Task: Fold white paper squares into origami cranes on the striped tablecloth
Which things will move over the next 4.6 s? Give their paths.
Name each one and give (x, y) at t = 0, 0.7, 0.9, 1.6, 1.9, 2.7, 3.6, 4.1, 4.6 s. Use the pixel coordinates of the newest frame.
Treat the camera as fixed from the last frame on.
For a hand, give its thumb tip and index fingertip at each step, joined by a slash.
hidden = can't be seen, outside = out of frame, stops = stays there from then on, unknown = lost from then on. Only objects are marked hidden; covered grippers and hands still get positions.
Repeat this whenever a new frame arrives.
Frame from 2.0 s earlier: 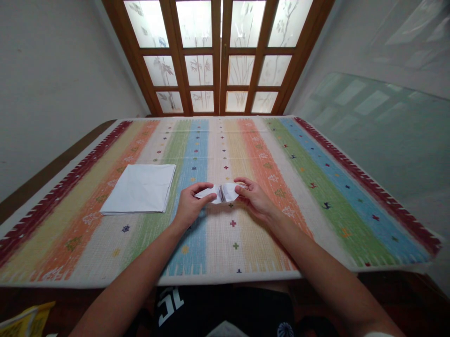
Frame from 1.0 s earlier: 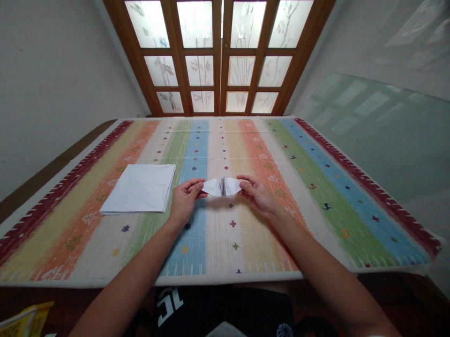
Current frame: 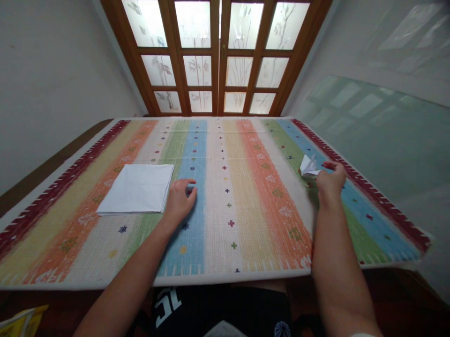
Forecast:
white paper square: (138, 188) (162, 180) (209, 182) (220, 192) (224, 190) (220, 196) (217, 192) stops
left hand: (195, 189)/(197, 185) (183, 192)/(187, 185) (207, 205)/(214, 202) (215, 239)/(222, 198) (207, 199)/(205, 180) (212, 206)/(214, 201) (213, 207)/(215, 207) (215, 207)/(222, 204) (214, 207)/(223, 202)

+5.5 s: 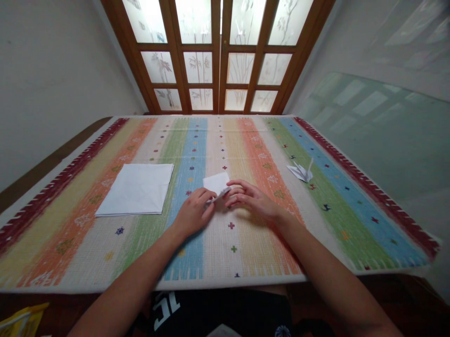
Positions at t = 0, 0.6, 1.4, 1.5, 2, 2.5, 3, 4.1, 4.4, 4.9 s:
white paper square: (217, 186) (213, 184) (220, 190) (221, 190) (221, 194) (226, 206) (228, 209) (230, 209) (226, 215) (224, 208)
left hand: (214, 204)/(216, 202) (202, 185)/(199, 187) (218, 206)/(217, 195) (217, 204)/(217, 195) (214, 203)/(214, 197) (219, 209)/(218, 193) (222, 211)/(229, 196) (215, 219)/(222, 211) (214, 227)/(228, 211) (216, 224)/(221, 218)
right hand: (235, 195)/(227, 187) (237, 198)/(233, 188) (231, 199)/(231, 197) (230, 198)/(231, 191) (230, 199)/(231, 193) (229, 203)/(226, 199) (227, 200)/(226, 198) (241, 204)/(233, 207) (241, 205)/(236, 208) (241, 207)/(239, 208)

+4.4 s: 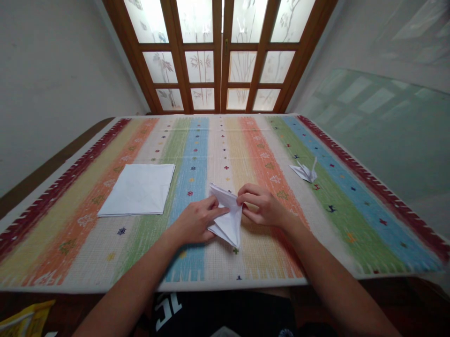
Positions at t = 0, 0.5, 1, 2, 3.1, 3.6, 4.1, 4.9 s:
white paper square: (228, 216) (226, 209) (222, 197) (222, 201) (225, 204) stops
left hand: (216, 228)/(230, 212) (217, 225)/(223, 219) (216, 202)/(206, 187) (220, 215)/(222, 205) (220, 215)/(221, 214) (217, 209)/(221, 206) (221, 209)/(224, 208) (223, 211)/(229, 211)
right hand: (243, 206)/(238, 209) (243, 208)/(241, 209) (232, 203)/(235, 181) (235, 215)/(223, 214) (231, 212)/(228, 208) (232, 208)/(230, 200) (234, 202)/(230, 198) (234, 207)/(237, 208)

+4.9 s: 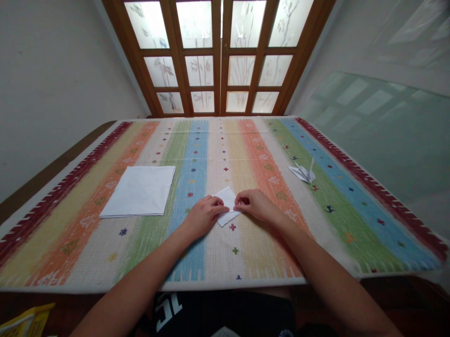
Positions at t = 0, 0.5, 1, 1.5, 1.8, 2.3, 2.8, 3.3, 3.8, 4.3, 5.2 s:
white paper square: (227, 205) (227, 205) (226, 206) (226, 206) (226, 206) (226, 209) (228, 195) (226, 203) (227, 199) (229, 199) (228, 202)
left hand: (222, 211)/(229, 212) (222, 209)/(224, 210) (220, 209)/(223, 196) (218, 208)/(222, 201) (218, 209)/(220, 204) (220, 213)/(220, 208) (221, 208)/(212, 202) (223, 215)/(224, 210) (220, 207)/(222, 206) (221, 207)/(225, 207) (220, 208)/(228, 201)
right hand: (234, 208)/(237, 209) (234, 202)/(231, 195) (233, 203)/(227, 199) (232, 204)/(228, 198) (232, 206)/(229, 193) (234, 215)/(227, 185) (238, 202)/(236, 203) (233, 209)/(231, 212) (234, 208)/(235, 203) (237, 200)/(233, 187) (233, 201)/(227, 203)

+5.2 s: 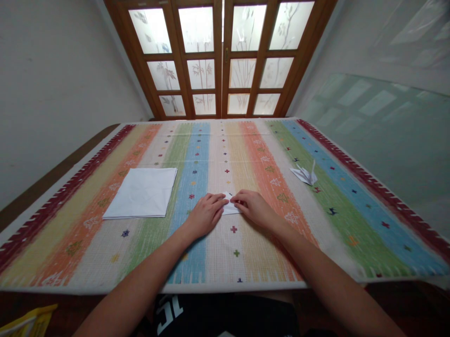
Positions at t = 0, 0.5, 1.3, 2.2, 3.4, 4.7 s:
left hand: (222, 210)/(229, 203) (220, 207)/(227, 201) (224, 219)/(227, 206) (225, 220)/(225, 195) (231, 220)/(225, 192) (227, 211)/(226, 194)
right hand: (235, 203)/(228, 205) (234, 209)/(233, 208) (241, 204)/(238, 194) (241, 198)/(236, 191) (228, 230)/(223, 211) (228, 209)/(223, 212)

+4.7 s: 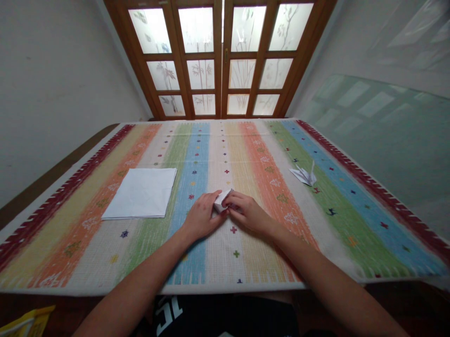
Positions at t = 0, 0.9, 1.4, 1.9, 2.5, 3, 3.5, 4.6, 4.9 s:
white paper square: (223, 201) (224, 211) (224, 212) (223, 206) (223, 207) (225, 203) (224, 204) (226, 206) (226, 202)
left hand: (227, 211)/(225, 194) (212, 213)/(224, 196) (209, 205)/(208, 198) (216, 210)/(221, 208) (215, 214)/(226, 214) (225, 214)/(224, 215) (220, 209)/(221, 207) (214, 211)/(219, 210) (217, 209)/(222, 205)
right hand: (228, 209)/(223, 212) (231, 207)/(226, 207) (234, 206)/(222, 208) (231, 209)/(225, 208) (230, 205)/(226, 204) (233, 202)/(224, 200) (234, 204)/(222, 186) (229, 214)/(229, 198) (229, 209)/(227, 192)

